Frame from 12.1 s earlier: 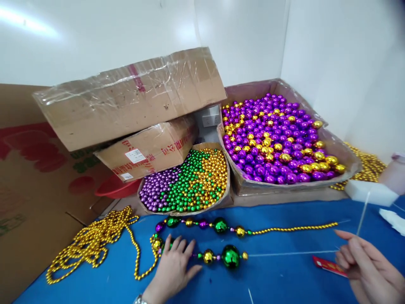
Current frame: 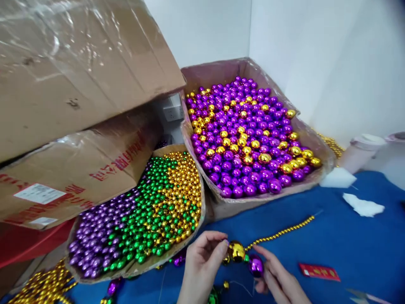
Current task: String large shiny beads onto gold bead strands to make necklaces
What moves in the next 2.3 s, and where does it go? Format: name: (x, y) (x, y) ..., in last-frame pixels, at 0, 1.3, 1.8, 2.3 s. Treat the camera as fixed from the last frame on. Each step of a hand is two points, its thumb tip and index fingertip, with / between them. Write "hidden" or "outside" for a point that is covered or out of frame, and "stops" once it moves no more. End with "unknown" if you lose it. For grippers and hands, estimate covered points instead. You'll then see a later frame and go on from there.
gold strand necklace with large beads: (179, 260) (179, 260) outside (114, 303)
large green bead: (212, 298) (212, 298) (212, 298) outside
long threaded needle: hidden (267, 222) (289, 218) (314, 214)
large gold bead: (236, 252) (261, 264) (260, 291) (237, 289)
small light purple bead: hidden (269, 260) (268, 280) (249, 280)
left hand: (228, 243)/(228, 240) (266, 268)/(266, 246) (254, 300)/(251, 272) (224, 302)/(226, 294)

